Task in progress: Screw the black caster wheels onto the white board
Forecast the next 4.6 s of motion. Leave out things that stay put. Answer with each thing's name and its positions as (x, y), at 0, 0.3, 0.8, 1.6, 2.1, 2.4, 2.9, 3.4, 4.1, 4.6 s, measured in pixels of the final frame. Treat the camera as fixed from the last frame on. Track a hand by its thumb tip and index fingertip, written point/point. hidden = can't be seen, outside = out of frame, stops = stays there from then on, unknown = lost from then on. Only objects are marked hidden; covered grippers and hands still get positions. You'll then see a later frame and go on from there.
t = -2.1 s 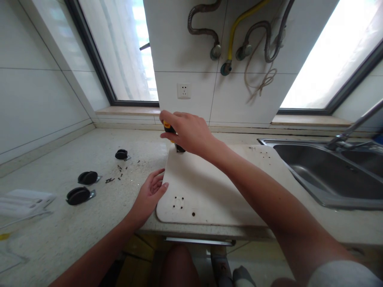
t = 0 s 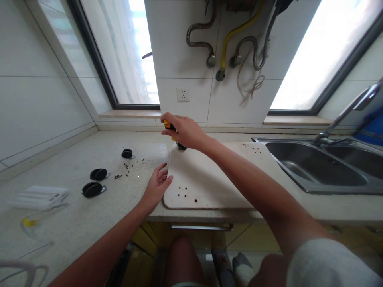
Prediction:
yellow and black screwdriver: (171, 130) (180, 123) (233, 174) (267, 189) (255, 195) (249, 196) (232, 195) (227, 197) (228, 192) (227, 191)
black caster wheel: (99, 174) (99, 174) (101, 176) (179, 182) (181, 190) stops
left hand: (174, 174)/(167, 164) (173, 174)/(167, 165) (119, 165)/(103, 169) (177, 186)/(179, 174) (176, 193)/(181, 184) stops
right hand: (162, 130)/(162, 124) (170, 126)/(177, 119) (233, 180)/(249, 172) (270, 192)/(292, 187) (256, 200)/(273, 192) (249, 200)/(263, 189) (232, 199)/(240, 188) (225, 203)/(232, 190) (228, 196)/(235, 187) (227, 196)/(233, 185)

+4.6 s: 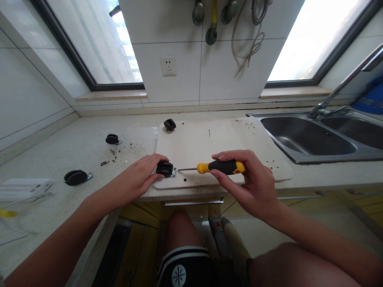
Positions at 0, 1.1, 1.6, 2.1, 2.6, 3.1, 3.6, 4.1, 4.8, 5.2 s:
left hand: (165, 173)/(169, 164) (167, 175)/(169, 162) (170, 178)/(172, 162) (175, 182)/(176, 163) (112, 157)/(108, 162) (116, 158)/(115, 162) (120, 155)/(119, 157) (122, 154)/(124, 156) (149, 151)/(145, 149) (154, 155)/(150, 150)
right hand: (213, 172)/(219, 160) (211, 173)/(218, 160) (211, 172)/(217, 160) (212, 171)/(218, 158) (213, 170)/(222, 156) (216, 171)/(227, 156) (217, 170)/(228, 156) (215, 171)/(225, 157) (221, 171)/(235, 158) (221, 170)/(235, 157)

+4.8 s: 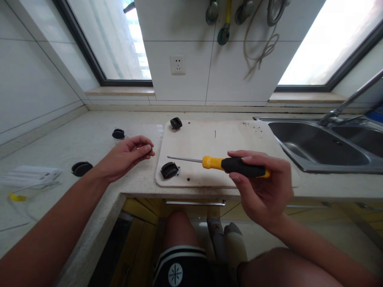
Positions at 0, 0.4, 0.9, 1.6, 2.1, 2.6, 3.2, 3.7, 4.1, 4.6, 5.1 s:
yellow and black screwdriver: (222, 164) (222, 163) (221, 164) (222, 165) (225, 160) (232, 158) (226, 158) (228, 153) (193, 128) (188, 129) (178, 134)
small dark screw: (152, 151) (157, 151) (162, 155) (164, 156) (166, 151) (167, 144) (164, 147) (177, 152) (181, 156) stops
left hand: (156, 148)/(151, 146) (160, 153)/(156, 147) (165, 158)/(161, 150) (167, 158)/(159, 151) (165, 156)/(163, 144) (162, 153)/(160, 140) (130, 142)/(129, 143) (177, 178)/(174, 158) (173, 176)/(173, 163) stops
right hand: (228, 173)/(245, 161) (228, 172)/(244, 160) (228, 173)/(244, 162) (226, 169)/(236, 157) (232, 163)/(241, 152) (242, 161)/(254, 150) (236, 162)/(247, 152) (230, 156)/(244, 140) (179, 127)/(185, 112) (177, 125)/(178, 116) (157, 137)/(169, 134)

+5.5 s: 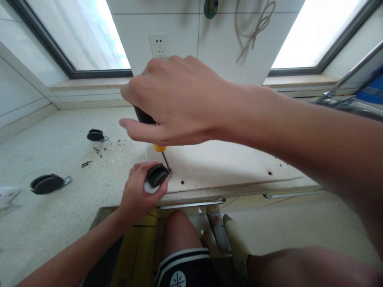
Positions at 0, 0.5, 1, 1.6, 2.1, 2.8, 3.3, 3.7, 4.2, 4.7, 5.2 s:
yellow and black screwdriver: (153, 132) (168, 128) (139, 136) (144, 139) (152, 141) (150, 145) (158, 139) (146, 144) (147, 133) (158, 135) (155, 137)
small dark screw: (169, 171) (171, 171) hidden hidden (169, 180) (169, 182) (167, 180) (168, 179) (170, 178) (170, 182) (170, 184)
right hand: (118, 125)/(150, 116) (137, 101)/(163, 109) (126, 149)/(115, 135) (127, 154)/(122, 142) (128, 137)/(130, 133) (134, 158)/(132, 148) (130, 137)/(141, 126) (141, 151)/(137, 131) (133, 146)/(152, 116) (124, 139)/(152, 124) (127, 143)/(148, 130)

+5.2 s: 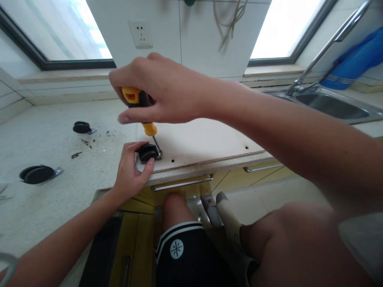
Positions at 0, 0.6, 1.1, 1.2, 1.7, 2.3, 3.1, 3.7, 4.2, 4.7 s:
yellow and black screwdriver: (144, 112) (142, 116) (134, 112) (129, 111) (124, 110) (142, 96) (170, 111) (172, 110) (172, 104) (172, 104)
small dark screw: (160, 152) (159, 152) (160, 149) (159, 146) (156, 136) (151, 122) hidden hidden hidden hidden
small dark screw: hidden hidden hidden hidden hidden hidden hidden hidden (128, 119) (136, 118)
left hand: (151, 158)/(149, 143) (152, 156)/(149, 145) (152, 157)/(148, 145) (152, 157)/(149, 145) (152, 161)/(146, 147) (151, 160)/(148, 145) (111, 130)/(109, 124) (107, 130)/(107, 133) (130, 118)/(124, 117) (141, 122)/(133, 118)
right hand: (119, 115)/(136, 105) (116, 116)/(134, 104) (108, 118)/(129, 105) (103, 119)/(122, 106) (96, 121)/(127, 106) (109, 59)/(147, 88) (176, 86)/(182, 106) (181, 85)/(183, 104) (188, 83)/(186, 101) (188, 83)/(185, 101)

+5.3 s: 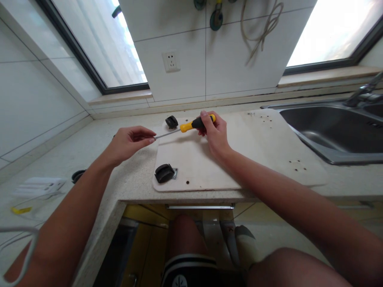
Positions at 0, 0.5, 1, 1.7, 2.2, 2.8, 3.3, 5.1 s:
yellow and black screwdriver: (189, 126) (193, 124) (200, 122) (204, 140) (203, 140) (202, 140) (201, 140) (164, 154)
small dark screw: (155, 138) (156, 134) (159, 133) (175, 176) (176, 176) (175, 176) (173, 177) hidden
right hand: (202, 108)/(200, 120) (210, 103)/(209, 119) (224, 99)/(220, 118) (216, 103)/(211, 124) (211, 106)/(209, 124) (211, 107)/(208, 124) (209, 106)/(205, 124) (152, 153)/(153, 141)

